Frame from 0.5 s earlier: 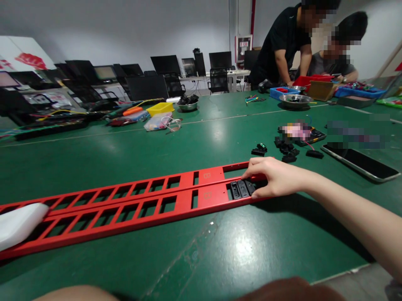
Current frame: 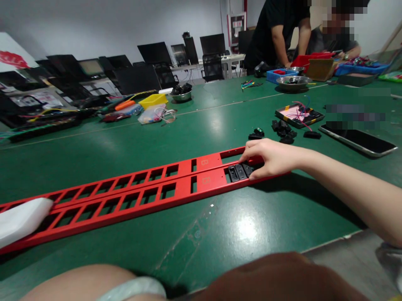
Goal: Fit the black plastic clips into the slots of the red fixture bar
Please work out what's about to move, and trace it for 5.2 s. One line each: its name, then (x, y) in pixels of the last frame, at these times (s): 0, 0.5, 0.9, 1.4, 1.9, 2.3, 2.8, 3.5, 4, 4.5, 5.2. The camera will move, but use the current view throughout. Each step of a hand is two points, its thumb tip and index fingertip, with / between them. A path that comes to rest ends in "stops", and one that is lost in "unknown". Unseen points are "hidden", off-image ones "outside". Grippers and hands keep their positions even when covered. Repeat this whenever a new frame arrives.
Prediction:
black plastic clip: (259, 132) (259, 132) (259, 132) (259, 132) (259, 132) (259, 132) hidden hidden (259, 129) (261, 129) (252, 147)
right hand: (253, 180)/(242, 167) (253, 180)/(242, 168) (251, 179)/(239, 166) (251, 180)/(239, 167) (250, 179)/(241, 166) (249, 179)/(241, 166) (251, 154)/(243, 145) (251, 137)/(248, 134) (257, 129)/(253, 127) (259, 134)/(257, 130) (256, 159)/(244, 145)

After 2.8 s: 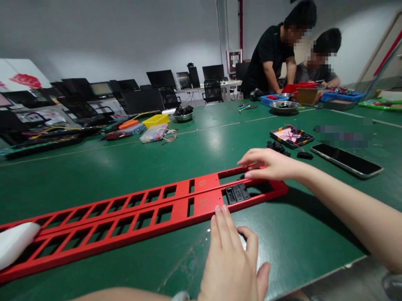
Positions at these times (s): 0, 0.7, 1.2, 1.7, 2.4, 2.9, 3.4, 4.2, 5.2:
black plastic clip: hidden hidden (257, 150) (259, 150) (250, 170) (250, 187) stops
right hand: (250, 177)/(243, 167) (250, 158)/(247, 155) (255, 151)/(251, 148) (258, 155)/(255, 151) (255, 181)/(243, 168) (256, 199)/(243, 184) stops

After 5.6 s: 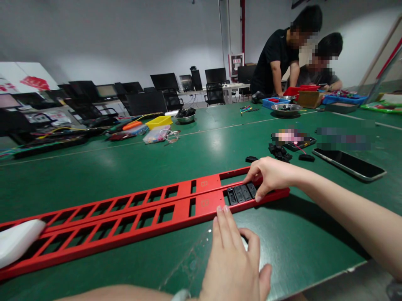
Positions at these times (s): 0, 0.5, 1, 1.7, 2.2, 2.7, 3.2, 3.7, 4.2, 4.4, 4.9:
black plastic clip: (251, 160) (251, 160) (251, 160) (251, 160) (250, 159) (238, 159) (233, 168) (229, 176) stops
left hand: (269, 265)/(244, 233) (268, 264)/(244, 232) (269, 265)/(245, 233) (268, 264)/(244, 233) (268, 264)/(243, 233) (268, 259)/(243, 227) (265, 249)/(240, 218) (265, 249)/(241, 218) (256, 244)/(247, 227) (259, 240)/(242, 217) (260, 242)/(250, 222)
right hand: (257, 203)/(245, 185) (256, 204)/(244, 186) (258, 203)/(249, 185) (268, 146)/(265, 144) (255, 161)/(247, 163) (237, 167)/(234, 159) (231, 180)/(227, 165) (229, 183)/(223, 171) (229, 183)/(223, 172) (231, 180)/(227, 168) (231, 182)/(225, 167)

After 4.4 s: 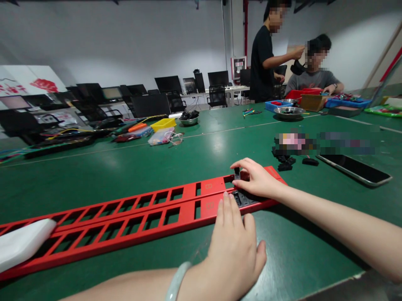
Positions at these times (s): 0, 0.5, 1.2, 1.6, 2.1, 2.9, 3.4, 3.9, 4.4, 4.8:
black plastic clip: (237, 173) (235, 175) (232, 178) (231, 179) stops
left hand: (264, 243)/(247, 220) (265, 244)/(256, 224) (266, 245)/(258, 221) (265, 245)/(260, 218) (265, 245)/(261, 213) (267, 247)/(262, 214) (266, 247)/(261, 215) stops
right hand: (236, 182)/(232, 170) (235, 185)/(229, 169) (234, 186)/(228, 173) (233, 187)/(226, 175) stops

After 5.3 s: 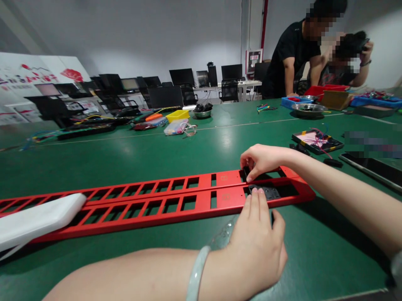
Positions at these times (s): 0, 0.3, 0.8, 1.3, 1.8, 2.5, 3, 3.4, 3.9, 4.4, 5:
black plastic clip: (306, 165) (306, 165) (306, 165) (306, 165) (306, 165) (305, 158) (305, 155) (266, 161) (257, 166) (255, 170) (255, 171)
right hand: (250, 183)/(245, 172) (250, 183)/(244, 172) (249, 183)/(246, 176) (249, 180)/(245, 172) (236, 142)/(249, 157) (308, 164)/(304, 161) (298, 164)/(301, 160) (264, 165)/(255, 165) (260, 176)/(252, 163) (260, 181)/(254, 171) (259, 181)/(254, 172)

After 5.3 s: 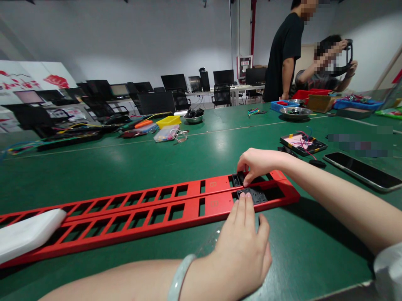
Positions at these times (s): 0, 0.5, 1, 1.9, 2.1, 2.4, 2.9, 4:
right hand: (246, 186)/(242, 177) (245, 187)/(242, 177) (245, 187)/(241, 177) (245, 188)/(243, 179) (245, 188)/(245, 181) (244, 185)/(243, 180) (250, 176)/(241, 167) (299, 159)/(300, 154)

